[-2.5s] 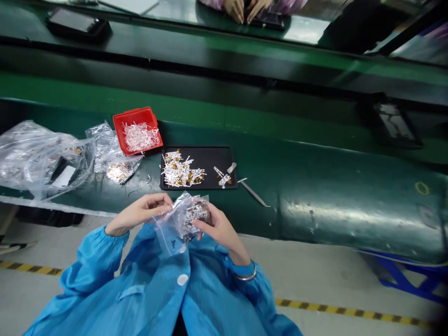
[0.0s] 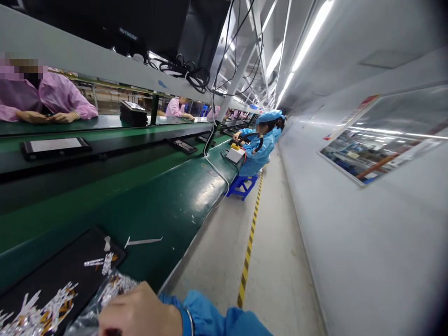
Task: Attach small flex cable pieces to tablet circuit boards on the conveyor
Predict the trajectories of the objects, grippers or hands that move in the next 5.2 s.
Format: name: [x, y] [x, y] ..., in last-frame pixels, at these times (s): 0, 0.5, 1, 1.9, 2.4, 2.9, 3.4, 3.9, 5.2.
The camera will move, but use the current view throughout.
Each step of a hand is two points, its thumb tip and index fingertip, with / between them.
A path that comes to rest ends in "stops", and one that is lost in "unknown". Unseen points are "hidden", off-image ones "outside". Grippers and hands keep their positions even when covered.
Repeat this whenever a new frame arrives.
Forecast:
clear plastic zip bag: [105, 301] [95, 315] outside outside outside outside outside outside [131, 263]
bunch of white and gold flex cables: hidden hidden [83, 334] outside outside outside outside outside [57, 315]
right hand: outside outside/[73, 317] [95, 316]/[80, 314] outside/[78, 333] outside outside outside [89, 335]/outside [148, 245]/[151, 246]

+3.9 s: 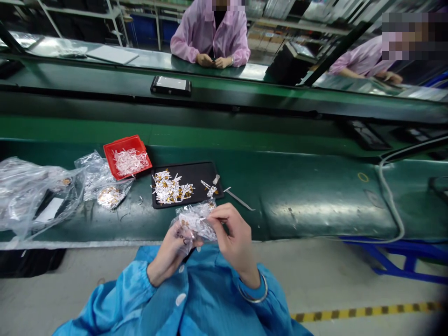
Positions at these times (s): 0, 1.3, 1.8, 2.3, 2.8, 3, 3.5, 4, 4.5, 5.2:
clear plastic zip bag: [194, 227] [230, 200] [248, 207] [220, 215] [137, 202] [70, 202] [76, 169] [93, 166] stops
clear plastic zip bag: [199, 205] [199, 205] [199, 205] [199, 205] [199, 205] [199, 205] [199, 205] [201, 219] [204, 214] [202, 224]
bunch of white and gold flex cables: [195, 223] [191, 190] [194, 184] [191, 186] stops
bunch of white and gold flex cables: [211, 217] [211, 217] [211, 217] [211, 217] [211, 217] [211, 217] [211, 217] [213, 219] [214, 213] [200, 226]
left hand: [198, 235]/[195, 226] [195, 196]/[189, 193] [190, 189]/[196, 175] [209, 210]/[204, 197] [129, 210]/[121, 205] [58, 215]/[44, 214] [72, 180]/[64, 173] [77, 189]/[71, 180] [181, 216]/[179, 220] [207, 239]/[192, 247]
right hand: [211, 217]/[209, 223] [251, 199]/[251, 202] [272, 210]/[269, 213] [243, 210]/[242, 214] [218, 212]/[218, 211] [219, 214]/[220, 213] [208, 216]/[218, 210] [210, 216]/[218, 221] [219, 212]/[218, 211] [189, 253]/[203, 249]

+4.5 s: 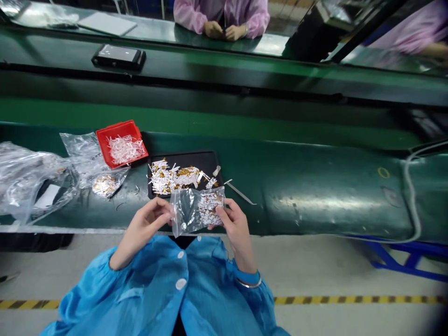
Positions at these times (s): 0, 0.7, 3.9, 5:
clear plastic zip bag: [197, 209] [193, 220] [195, 215] [199, 207]
bunch of white and gold flex cables: [210, 207] [194, 219] [199, 214] [197, 204]
left hand: [173, 210]/[172, 213] [201, 234]/[185, 240] [195, 223]/[195, 224] [200, 210]/[200, 206]
right hand: [215, 206]/[215, 204] [181, 246]/[196, 242] [214, 210]/[203, 202] [220, 204]/[213, 205]

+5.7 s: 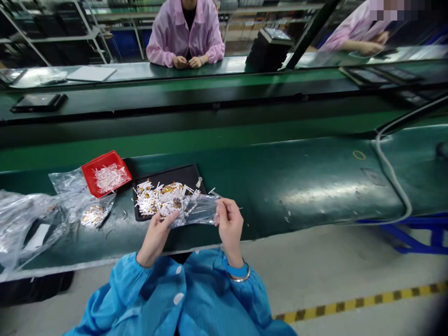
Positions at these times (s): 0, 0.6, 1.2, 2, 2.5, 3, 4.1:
clear plastic zip bag: [193, 209] [210, 192] [219, 197] [212, 200] [201, 205] [217, 201] [212, 202]
bunch of white and gold flex cables: [172, 206] [178, 189] [189, 183] [187, 185] [184, 186] stops
left hand: [177, 212]/[176, 208] [178, 183]/[175, 184] [192, 188]/[189, 174] [192, 202]/[186, 197] [181, 205]/[179, 208] [181, 195]/[179, 186] [154, 211]/[148, 202]
right hand: [221, 203]/[216, 204] [232, 196]/[229, 197] [243, 200]/[238, 201] [237, 199]/[233, 203] [226, 203]/[225, 204] [240, 205]/[240, 206] [232, 203]/[232, 205]

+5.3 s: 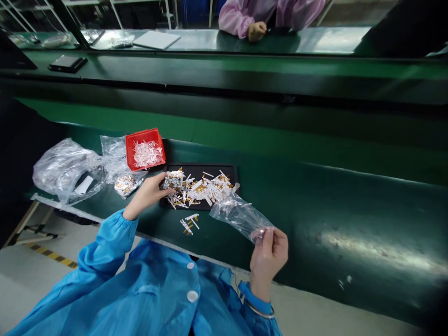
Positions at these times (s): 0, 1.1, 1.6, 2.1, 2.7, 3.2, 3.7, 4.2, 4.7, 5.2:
left hand: [173, 190]/[166, 184] [173, 192]/[176, 179] [171, 187]/[172, 187] [170, 201]/[170, 197] [169, 199]/[172, 198] [169, 199]/[172, 199] [168, 197]/[172, 199] [175, 182]/[177, 182] [174, 188]/[175, 190] [180, 200]/[179, 203]

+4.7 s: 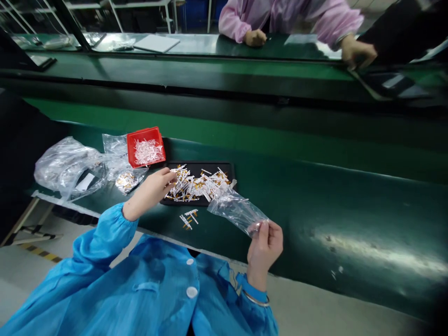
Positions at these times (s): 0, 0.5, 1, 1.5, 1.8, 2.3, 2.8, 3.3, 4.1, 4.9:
small cluster of flex cable strips: [189, 218] [189, 218] [190, 218] [191, 217] [192, 219] [191, 219] [180, 197] [188, 224] [182, 218] [175, 188]
left hand: [174, 184]/[175, 186] [180, 196]/[178, 199] [186, 214]/[189, 212] [191, 221]/[196, 207] [192, 217]/[195, 214] [189, 211]/[193, 216] [184, 202]/[185, 199] [190, 229]/[190, 218] [180, 216]/[182, 216] [179, 190]/[179, 189]

